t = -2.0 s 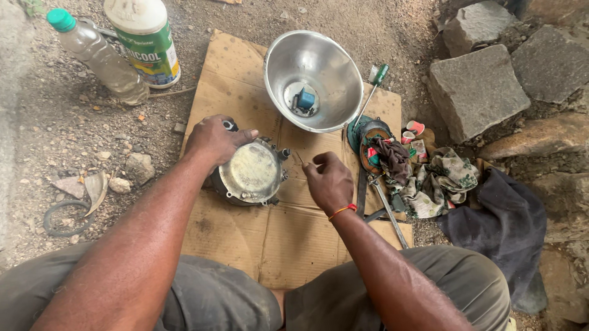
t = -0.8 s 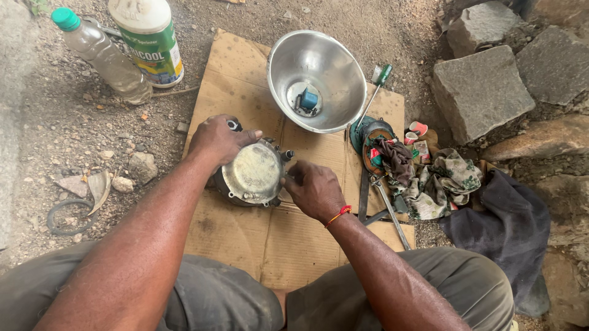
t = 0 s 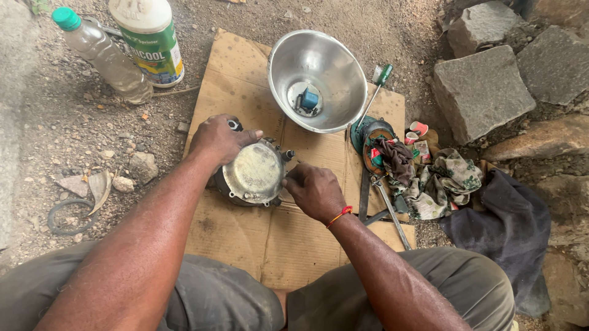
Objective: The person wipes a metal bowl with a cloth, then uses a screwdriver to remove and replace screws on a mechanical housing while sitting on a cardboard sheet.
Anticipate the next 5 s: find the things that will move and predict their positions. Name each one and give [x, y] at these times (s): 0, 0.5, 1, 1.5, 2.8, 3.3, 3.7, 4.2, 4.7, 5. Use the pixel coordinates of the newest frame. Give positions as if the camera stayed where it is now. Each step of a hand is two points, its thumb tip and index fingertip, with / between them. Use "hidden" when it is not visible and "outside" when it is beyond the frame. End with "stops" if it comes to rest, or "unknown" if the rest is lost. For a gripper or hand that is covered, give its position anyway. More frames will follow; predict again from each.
round metal housing: [252, 171] [252, 171] [252, 170] [249, 175] [248, 190] [248, 192] [249, 192] [249, 191] [250, 194] [240, 186]
L-shaped hex key: hidden hidden hidden [308, 174] [293, 170] [293, 171] [303, 164] [301, 162] [292, 169] [287, 174]
left hand: [262, 137]/[234, 125] [262, 135]/[234, 127] [263, 134]/[231, 121] [264, 140]/[237, 119] [276, 159]/[246, 140] [276, 160]/[246, 143] [277, 163]/[247, 143] [277, 161]/[249, 141] [275, 157]/[250, 135] [259, 133]/[236, 132]
right hand: [287, 182]/[292, 179] [285, 178]/[293, 179] [289, 175]/[292, 175] [316, 122]/[321, 116] [290, 170]/[298, 163] [289, 173]/[300, 163] [290, 171]/[301, 167] [290, 169]/[299, 165] [285, 171]/[288, 164] [278, 190]/[267, 187]

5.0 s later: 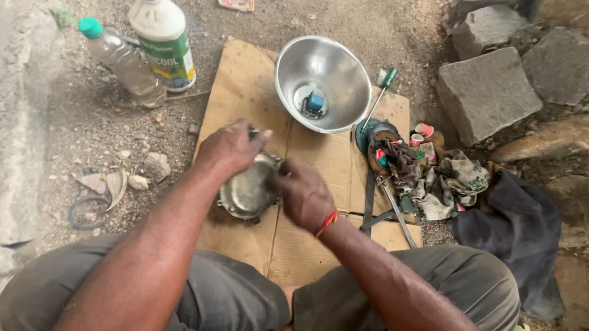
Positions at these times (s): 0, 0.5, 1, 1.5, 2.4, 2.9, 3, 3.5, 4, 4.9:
L-shaped hex key: [294, 174] [285, 181] [293, 167] [289, 169] [294, 169] [292, 158] [280, 162] [289, 169] [284, 151] [277, 157]
left hand: [268, 135]/[246, 135] [257, 132]/[236, 131] [259, 133]/[237, 134] [254, 113]/[242, 126] [257, 119]/[246, 129] stops
right hand: [286, 189]/[275, 186] [290, 193]/[297, 188] [304, 171]/[312, 178] [307, 194]/[301, 184] [308, 193]/[297, 180] [311, 186]/[297, 161] [308, 185]/[290, 162] [306, 195]/[292, 178] [305, 186]/[296, 167] [305, 186]/[291, 164]

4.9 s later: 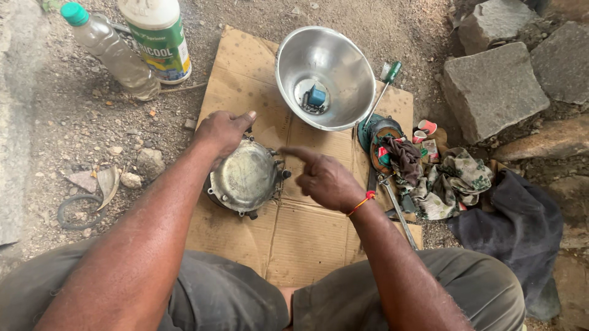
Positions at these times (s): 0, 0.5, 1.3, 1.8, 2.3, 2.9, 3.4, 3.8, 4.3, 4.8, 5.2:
L-shaped hex key: [276, 153] [269, 163] [278, 145] hidden hidden hidden hidden hidden [306, 174] [302, 174] [297, 157]
left hand: [255, 113]/[240, 126] [254, 114]/[239, 127] [253, 114]/[240, 124] [253, 111]/[237, 126] [253, 113]/[242, 130] [257, 139]/[253, 127] [251, 140]/[253, 136] [244, 137]/[250, 137] [242, 137]/[249, 138] [249, 143]/[226, 118] [259, 154]/[247, 128]
right hand: [304, 183]/[290, 160] [303, 168]/[290, 159] [294, 151]/[296, 152] [278, 158]/[287, 164] [277, 158]/[286, 162] [276, 158]/[281, 157] [279, 159]/[279, 158] [277, 161]/[276, 159] [319, 111]/[320, 102] [304, 181]/[311, 180] [306, 161]/[301, 154]

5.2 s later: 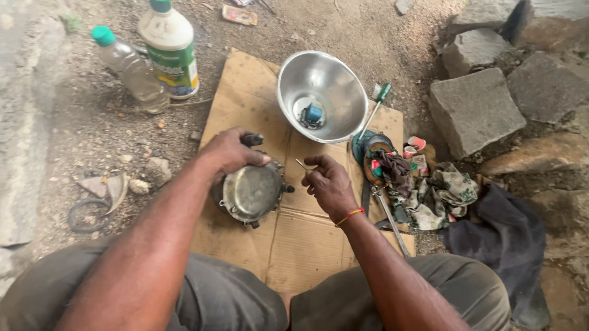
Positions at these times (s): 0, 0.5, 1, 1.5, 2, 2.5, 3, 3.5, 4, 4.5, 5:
round metal housing: [251, 188] [254, 186] [256, 184] [254, 182] [257, 182] [259, 184] [255, 178] [267, 180] stops
L-shaped hex key: [303, 165] [275, 156] [273, 151] [267, 143] [271, 147] [275, 152] [274, 148] [299, 159] [306, 131] [306, 135] [308, 143]
left hand: [268, 162]/[257, 138] [269, 165]/[262, 138] [271, 160]/[264, 141] [271, 157]/[268, 139] [268, 154]/[266, 137] [277, 159]/[266, 134] [267, 132]/[273, 134] [295, 131]/[286, 132] [291, 134]/[280, 131] stops
right hand: [311, 170]/[306, 164] [281, 156]/[283, 156] [279, 151]/[281, 149] [278, 137]/[274, 135] [270, 138]/[270, 132] [282, 154]/[288, 169] [280, 156]/[286, 154] [308, 160]/[311, 170] [299, 150]/[304, 147] stops

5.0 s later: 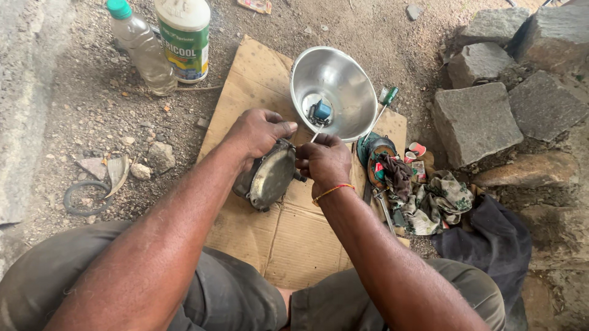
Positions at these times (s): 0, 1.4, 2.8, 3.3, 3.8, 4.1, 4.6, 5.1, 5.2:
L-shaped hex key: [314, 139] [295, 134] [291, 138] [283, 142] [296, 132] [286, 143] [283, 140] [288, 142] [289, 145]
left hand: [296, 126]/[284, 124] [274, 119]/[273, 121] [266, 114]/[265, 123] [268, 112]/[271, 120] stops
right hand: [302, 147]/[311, 140] [303, 165]/[298, 138] [304, 159]/[289, 136] [305, 160]/[287, 150] [301, 158]/[295, 132] [299, 168]/[287, 150] [304, 163]/[289, 141] [299, 146]/[298, 140] [292, 148]/[293, 140]

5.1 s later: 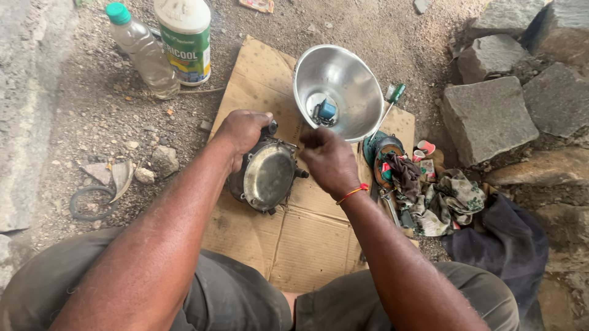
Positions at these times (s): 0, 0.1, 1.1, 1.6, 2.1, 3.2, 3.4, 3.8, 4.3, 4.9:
left hand: [270, 115]/[275, 125] [270, 114]/[276, 125] [270, 117]/[274, 130] [272, 115]/[277, 128] [270, 116]/[275, 129] [263, 105]/[251, 118] [269, 112]/[255, 124] [251, 102]/[249, 119] [250, 116]/[250, 124] [282, 128]/[257, 118]
right hand: [302, 149]/[301, 143] [295, 150]/[296, 142] [301, 147]/[297, 145] [282, 142]/[288, 142] [279, 143]/[284, 143] [322, 128]/[325, 131] [336, 120]/[342, 123] [296, 180]/[301, 173] [292, 190]/[297, 182] [292, 185]/[297, 180]

